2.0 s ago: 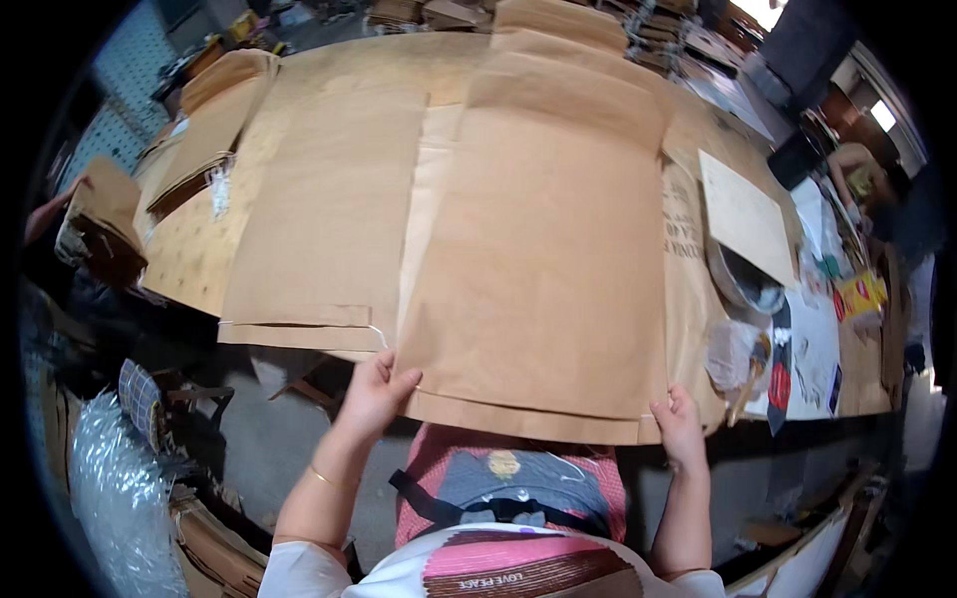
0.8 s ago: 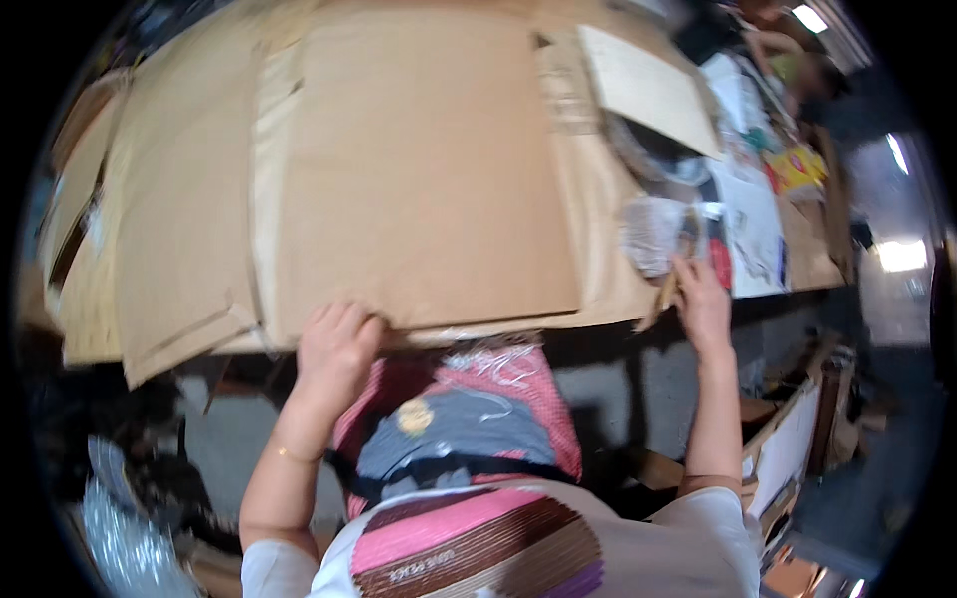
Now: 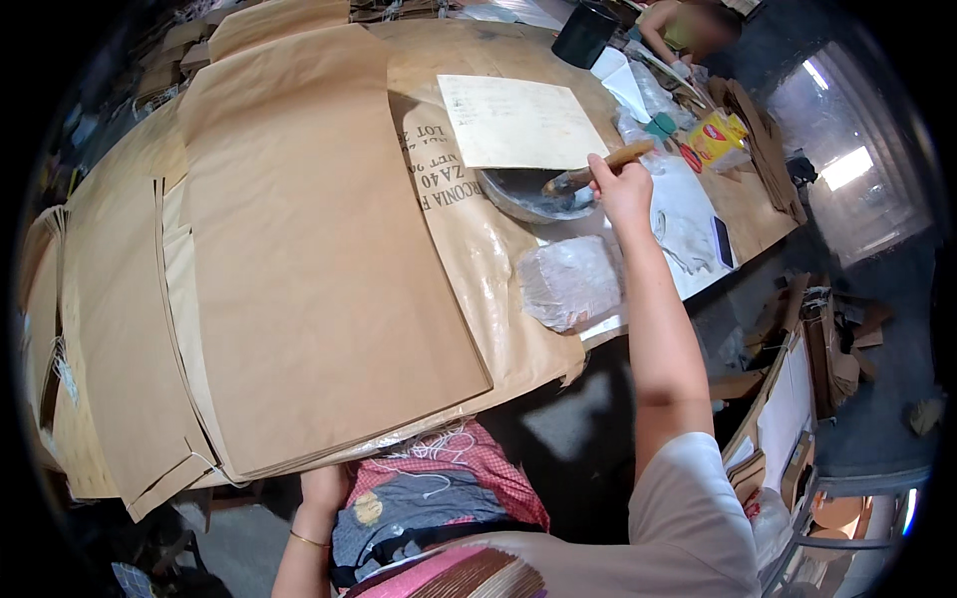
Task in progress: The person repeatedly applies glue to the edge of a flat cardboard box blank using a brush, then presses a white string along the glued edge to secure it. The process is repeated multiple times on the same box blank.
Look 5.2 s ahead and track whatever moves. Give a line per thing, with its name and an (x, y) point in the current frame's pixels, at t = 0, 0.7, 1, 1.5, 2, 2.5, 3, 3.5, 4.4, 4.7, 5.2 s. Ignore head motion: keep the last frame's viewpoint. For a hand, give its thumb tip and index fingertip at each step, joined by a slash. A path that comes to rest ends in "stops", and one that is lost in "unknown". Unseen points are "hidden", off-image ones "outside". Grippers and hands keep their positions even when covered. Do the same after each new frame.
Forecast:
wooden-handled glue brush: (598, 169) (383, 413) (299, 436) (339, 408) (463, 359) (572, 322) stops
flat brown paper bag blank: (314, 239) (314, 239) (314, 239) (314, 239) (314, 239) (314, 239) (314, 239) (314, 239) (315, 275) stops
white string: hidden hidden hidden hidden (320, 464) (378, 524) (350, 433) (358, 394) (348, 406) hidden hidden
left hand: (352, 454)/(349, 441) (318, 504)/(319, 501) (305, 514)/(296, 509) (297, 484)/(289, 476) (285, 484)/(283, 485) (375, 540)/(371, 537) (226, 465)/(225, 460) (256, 430)/(255, 428) (281, 453)/(278, 430) (267, 424)/(261, 420) (327, 453)/(269, 402)
right hand: (586, 160)/(593, 176) (397, 425)/(386, 396) (301, 444)/(288, 430) (330, 411)/(334, 401) (458, 344)/(455, 344) (409, 513)/(388, 482) (496, 390)/(489, 381) (476, 354)/(483, 349) (453, 375)/(449, 372) (439, 353)/(450, 353) (404, 406)/(416, 353)

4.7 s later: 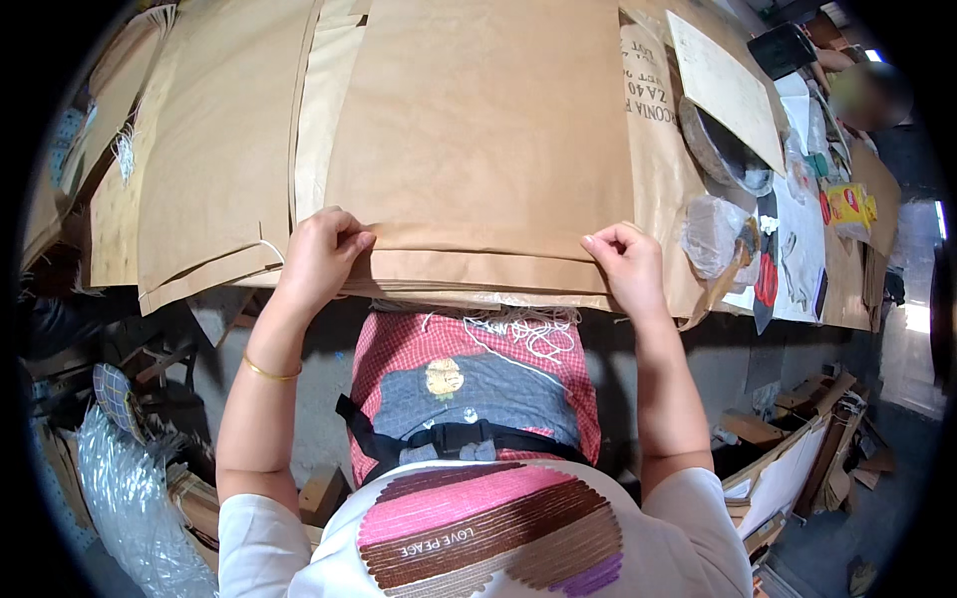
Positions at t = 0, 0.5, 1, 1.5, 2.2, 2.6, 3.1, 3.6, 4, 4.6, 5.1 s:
wooden-handled glue brush: (733, 266) (733, 266) (733, 266) (733, 266) (733, 266) (736, 272) (759, 164) (780, 158) (545, 256) (417, 260) (605, 248)
flat brown paper bag blank: (486, 112) (489, 108) (493, 96) (472, 80) (236, 104) (237, 114) stops
white string: hidden hidden hidden hidden hidden hidden hidden hidden (425, 329) (443, 318) (468, 323)
left hand: (366, 242)/(358, 235) (422, 297)/(384, 216) (345, 234)/(332, 201) (320, 285)/(291, 234) (175, 273)/(157, 270) (434, 339)/(410, 343) (421, 308)/(423, 287) (419, 344)/(424, 340) (351, 356)/(348, 354) (375, 328)/(366, 324) (366, 327)/(358, 328)
right hand: (586, 243)/(594, 249) (530, 279)/(569, 231) (607, 254)/(628, 238) (617, 267)/(614, 253) (414, 296)/(407, 261) (731, 292)/(733, 258) (748, 156)/(750, 168) (776, 146)/(780, 163) (563, 267)/(564, 246) (425, 267)/(427, 255) (603, 248)/(613, 253)

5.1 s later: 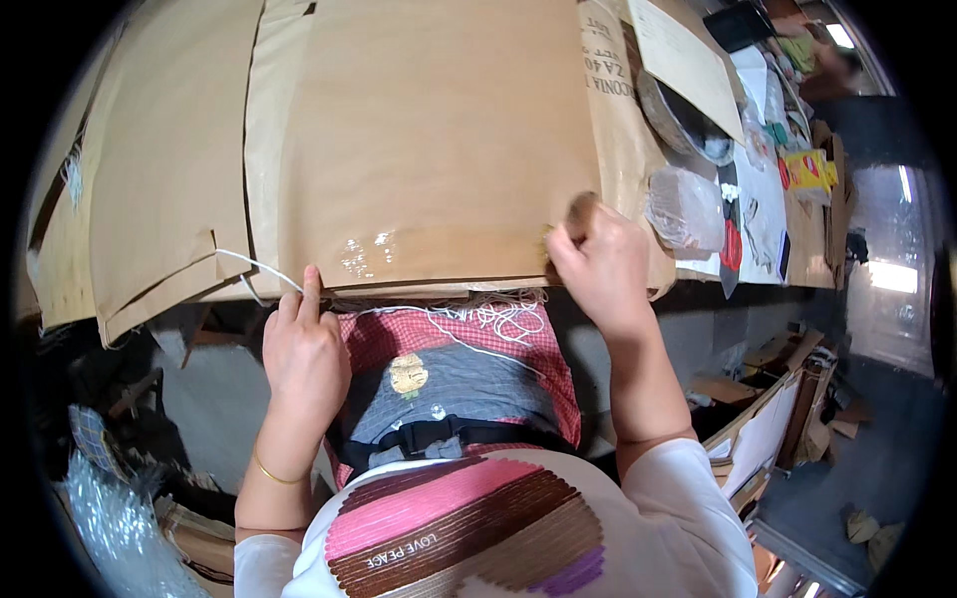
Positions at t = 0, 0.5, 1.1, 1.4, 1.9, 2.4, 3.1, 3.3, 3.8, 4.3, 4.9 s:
wooden-handled glue brush: (571, 227) (699, 240) stops
flat brown paper bag blank: (441, 120) (441, 120) (441, 120) (441, 120) (441, 120) (441, 120) (437, 108) (442, 105) (453, 93) (434, 58) (161, 123)
white string: (434, 317) (441, 344) (373, 374) (413, 240) (417, 241) (419, 247) hidden hidden hidden hidden hidden
left hand: (329, 334)/(321, 336) (384, 411)/(377, 406) (89, 384)/(101, 384) (194, 256)/(200, 263) (199, 265)/(193, 260) (328, 292)/(343, 254) (321, 243)/(307, 223) (420, 311)/(387, 228) (303, 246)/(293, 215) (310, 281)/(310, 301) (99, 306)/(106, 319)
right hand: (568, 227)/(578, 231) (665, 273)/(665, 242) (608, 359)/(597, 345) (586, 248)/(586, 247) (580, 254)/(590, 248) (567, 261)/(573, 242) (550, 228)/(563, 202) (442, 293)/(467, 219) (575, 233)/(595, 220) (608, 260)/(602, 234) (251, 229)/(259, 202)

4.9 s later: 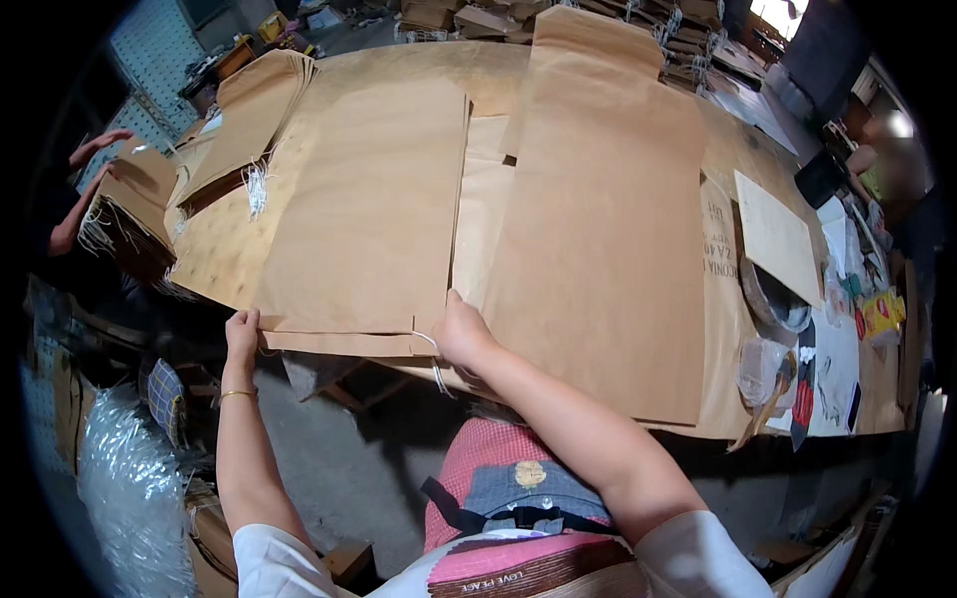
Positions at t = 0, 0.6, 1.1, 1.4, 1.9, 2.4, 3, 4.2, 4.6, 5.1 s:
wooden-handled glue brush: (769, 399) (767, 397) (740, 417) (627, 399) (670, 391) (791, 377) (774, 398) stops
flat brown paper bag blank: (371, 202) (401, 239) stops
flat brown paper bag blank: (601, 232) (601, 232) (601, 232) (601, 232) (601, 232) (601, 232) (601, 232) (601, 232) (597, 276) (600, 278)
white string: hidden hidden hidden hidden hidden hidden (580, 484) (605, 389) hidden hidden
left hand: (250, 309)/(251, 323) (489, 440)/(490, 437) (530, 434)/(530, 423) (505, 463)/(504, 459) (493, 419)/(493, 412) (483, 419)/(487, 413) (484, 465)/(489, 463) (495, 387)/(516, 371) (499, 368)/(491, 359) (556, 426)/(541, 354)
right hand: (438, 327)/(446, 308) (777, 412)/(773, 382) (745, 406)/(744, 408) (622, 392)/(616, 390) (665, 378)/(669, 392) (787, 377)/(787, 366) (642, 497)/(634, 488) (683, 403)/(695, 390) (664, 388)/(667, 389) (589, 416)/(623, 366)

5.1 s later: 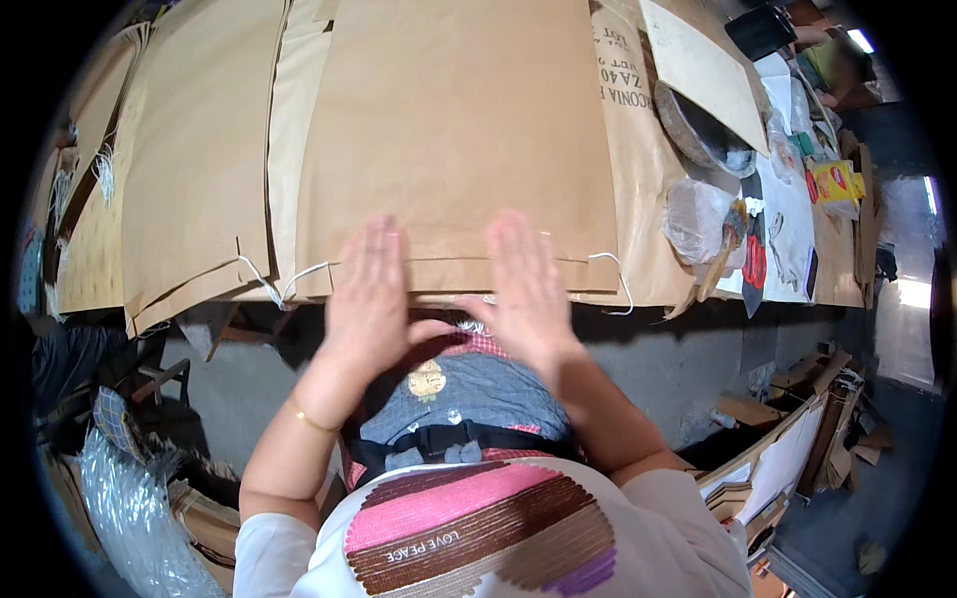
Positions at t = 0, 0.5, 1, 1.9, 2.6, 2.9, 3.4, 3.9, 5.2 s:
wooden-handled glue brush: (718, 259) (718, 259) (718, 259) (718, 259) (724, 248) (754, 262) (495, 279) (561, 251) (717, 245)
flat brown paper bag blank: (456, 120) (463, 104) (456, 101) (197, 146) (195, 137) stops
left hand: (434, 313)/(392, 229) (324, 250)/(320, 222) (324, 254)/(311, 223) (121, 302)/(116, 306) (310, 309)/(312, 278) (364, 365)/(372, 351) (383, 360)/(384, 347) (361, 323)/(354, 302) (385, 407)/(379, 408)
right hand: (475, 293)/(505, 223) (590, 243)/(617, 236) (599, 246)/(612, 233) (292, 228)/(292, 218) (718, 286)/(716, 244) (751, 265)/(760, 255) (487, 263)/(479, 265) (546, 229)/(554, 247) (478, 380)/(468, 347)

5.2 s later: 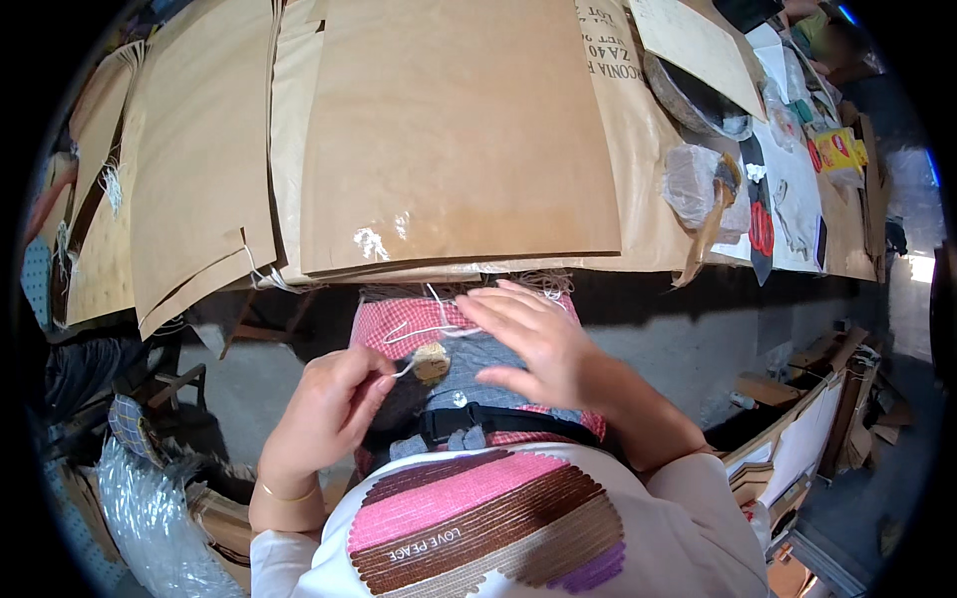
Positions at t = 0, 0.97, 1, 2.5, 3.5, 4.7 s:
flat brown paper bag blank: (456, 112) (456, 112) (456, 112) (452, 105) (457, 83) (203, 150)
white string: (419, 353) (468, 255) (470, 236) hidden hidden hidden
left hand: (386, 381)/(380, 382) (281, 273)/(285, 265) (292, 254)/(295, 248) (341, 226)/(331, 211) (319, 247)/(316, 249) (293, 251)/(263, 217)
right hand: (480, 350)/(468, 316) (640, 256)/(631, 248) (641, 238)/(633, 233) (573, 212)/(580, 196) (643, 238)/(638, 201) (732, 255)/(727, 199)

